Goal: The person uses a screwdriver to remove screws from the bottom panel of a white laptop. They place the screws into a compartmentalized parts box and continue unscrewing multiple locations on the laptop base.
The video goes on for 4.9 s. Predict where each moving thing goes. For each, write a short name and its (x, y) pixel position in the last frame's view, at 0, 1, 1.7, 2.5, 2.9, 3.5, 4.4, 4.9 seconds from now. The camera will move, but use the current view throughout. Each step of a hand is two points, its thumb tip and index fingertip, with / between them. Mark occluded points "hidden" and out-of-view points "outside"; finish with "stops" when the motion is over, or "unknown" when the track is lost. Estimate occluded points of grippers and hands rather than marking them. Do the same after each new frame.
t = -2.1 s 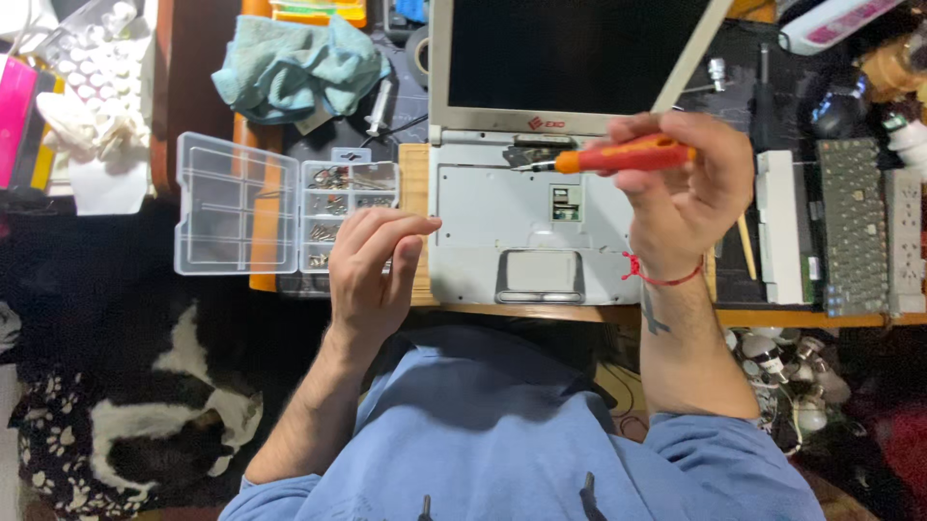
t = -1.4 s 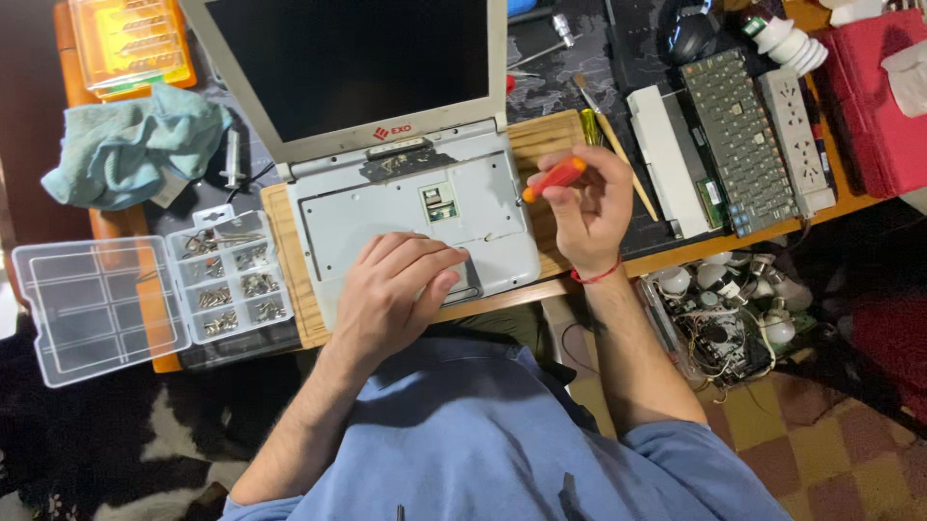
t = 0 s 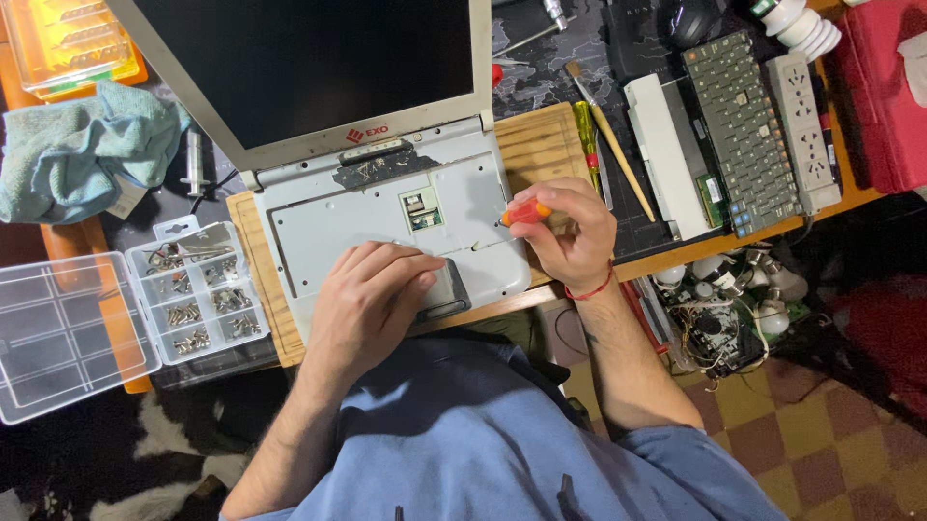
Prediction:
red and orange screwdriver: (523, 213) (522, 218) (491, 220) (512, 215) (507, 223) (515, 217) (508, 223) (509, 223)
right hand: (509, 228)/(535, 195) (506, 235)/(534, 203) (471, 233)/(478, 206) (494, 226)/(499, 202) (502, 226)/(494, 209) (499, 221)/(506, 199) (502, 240)/(497, 216) (512, 221)/(495, 211)

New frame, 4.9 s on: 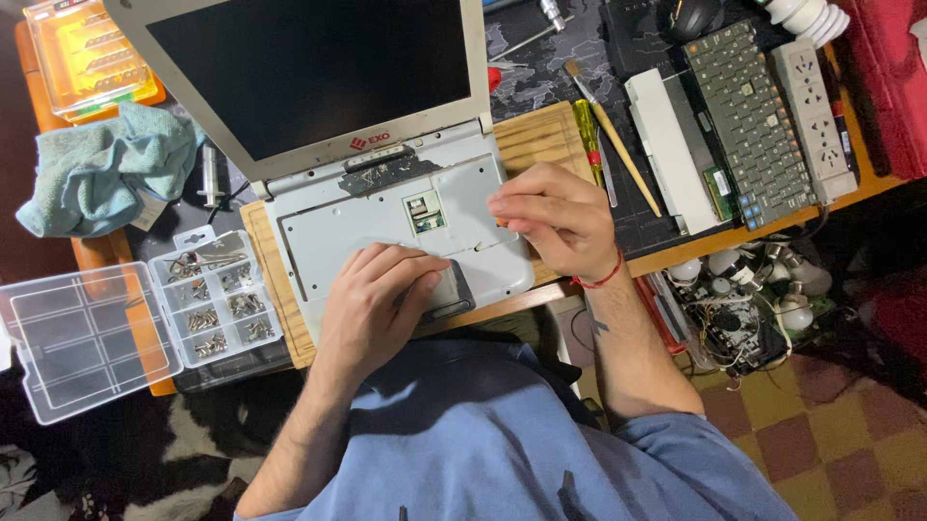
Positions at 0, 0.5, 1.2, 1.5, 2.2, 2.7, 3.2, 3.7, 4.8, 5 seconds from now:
right hand: (507, 219)/(490, 210) (524, 210)/(491, 212) (507, 221)/(476, 206) (497, 240)/(487, 220) (496, 225)/(504, 208) (512, 214)/(490, 206) (508, 217)/(491, 210) (518, 215)/(487, 207) (515, 212)/(481, 200) (492, 222)/(486, 204)

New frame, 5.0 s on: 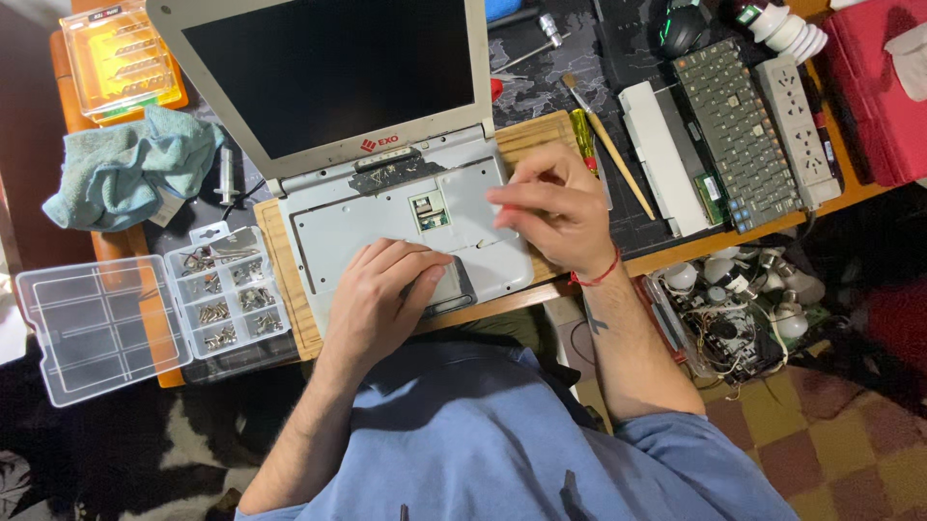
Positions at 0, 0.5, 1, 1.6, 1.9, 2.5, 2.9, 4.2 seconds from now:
right hand: (495, 214)/(490, 197) (499, 210)/(492, 184) (498, 215)/(497, 189) (503, 201)/(492, 168) (498, 209)/(497, 180) (513, 205)/(488, 188) (517, 202)/(491, 185) (498, 204)/(489, 179)

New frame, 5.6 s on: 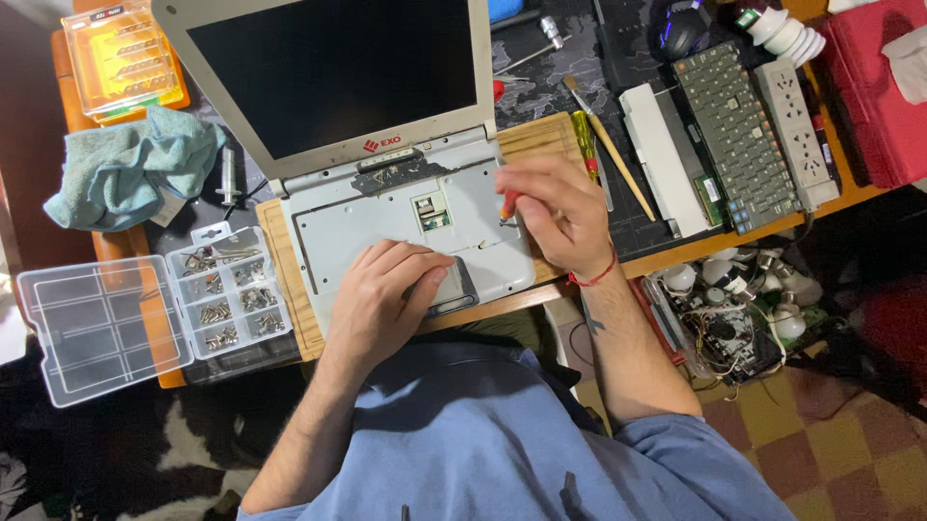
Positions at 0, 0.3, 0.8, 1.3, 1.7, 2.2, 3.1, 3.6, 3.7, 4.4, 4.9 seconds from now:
red and orange screwdriver: (508, 204) (511, 207) (514, 199) (521, 195) (522, 194) (507, 191) (450, 214) (405, 225) (378, 231) (322, 226) (296, 250)
tiny metal screw: hidden hidden hidden hidden hidden (468, 228) (414, 260) (366, 263) (353, 270) (236, 278) (240, 271)
left hand: (444, 271)/(446, 268) (443, 270)/(447, 269) (444, 269)/(448, 269) (444, 272)/(448, 271) (444, 271)/(448, 270) (439, 269)/(443, 251) (424, 265)/(417, 257) (364, 264)/(359, 262) (351, 267)/(344, 267) (225, 284)/(224, 273) (238, 275)/(233, 267)
right hand: (510, 203)/(495, 185) (499, 208)/(495, 183) (500, 209)/(497, 178) (513, 200)/(517, 169) (516, 198)/(519, 168) (508, 195)/(521, 156) (452, 220)/(465, 175) (394, 235)/(411, 171) (361, 255)/(365, 197) (327, 237)/(343, 202) (306, 258)/(295, 241)

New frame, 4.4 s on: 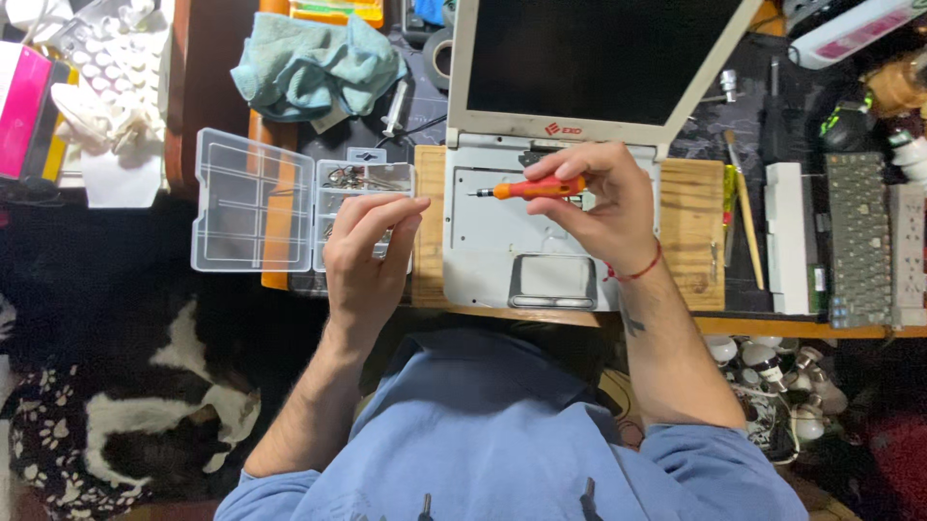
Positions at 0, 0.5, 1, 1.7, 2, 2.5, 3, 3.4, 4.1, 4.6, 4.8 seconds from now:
red and orange screwdriver: (533, 188) (494, 201) (506, 183) (549, 163) (549, 155) (546, 163) (522, 178) (553, 150) (611, 135) (708, 189) (697, 225)
tiny metal screw: (427, 207) (414, 202) (398, 198) hidden hidden hidden hidden hidden hidden hidden hidden
left hand: (412, 209)/(423, 198) (407, 204)/(414, 195) (389, 202)/(395, 191) (450, 222)/(454, 211) (451, 230)/(457, 219) (439, 230)/(455, 233) (431, 227)/(446, 242) (433, 226)/(449, 236) (487, 256)/(508, 254) (509, 256)/(530, 259) (509, 263)/(535, 263)
right hand: (531, 199)/(568, 173) (494, 212)/(503, 192) (507, 194)/(504, 187) (544, 173)/(558, 144) (546, 165)/(560, 135) (541, 176)/(557, 149) (522, 193)/(542, 156) (547, 163)/(572, 138) (616, 131)/(650, 105) (748, 192)/(750, 157) (728, 230)/(730, 193)

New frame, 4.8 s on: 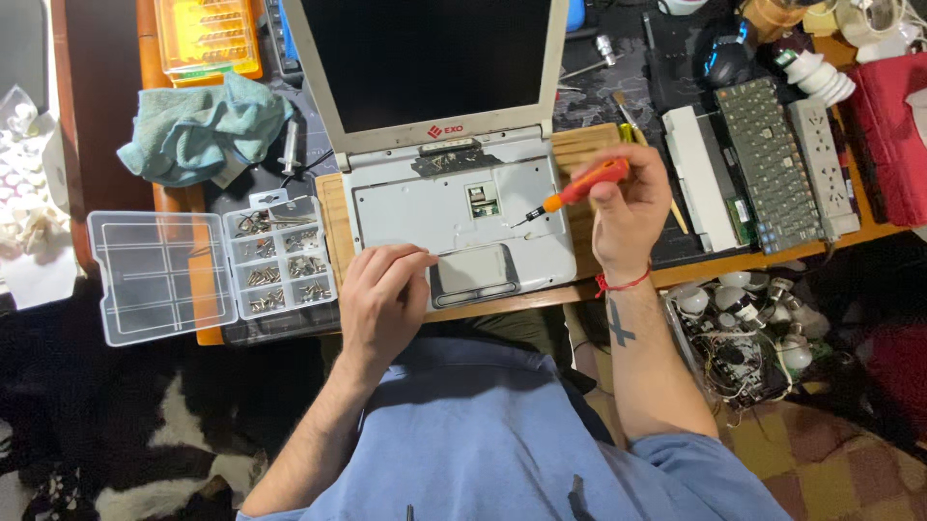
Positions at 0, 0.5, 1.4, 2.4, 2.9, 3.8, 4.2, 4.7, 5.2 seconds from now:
red and orange screwdriver: (577, 190) (567, 200) (542, 209) (547, 202) (560, 197) (582, 179) (585, 177) (593, 179) (593, 202)
left hand: (412, 267)/(435, 262) (413, 267)/(429, 266) (415, 266)/(431, 266) (412, 267)/(426, 263) (414, 282)/(424, 277) (432, 278)/(391, 254) (420, 249)/(375, 233) (425, 261)/(381, 252) (420, 274)/(375, 264)
right hand: (597, 187)/(602, 152) (586, 214)/(604, 186) (553, 217)/(557, 183) (560, 201)/(553, 182) (586, 194)/(572, 176) (631, 182)/(604, 162) (638, 179)/(608, 158) (648, 186)/(616, 164) (645, 211)/(612, 185)

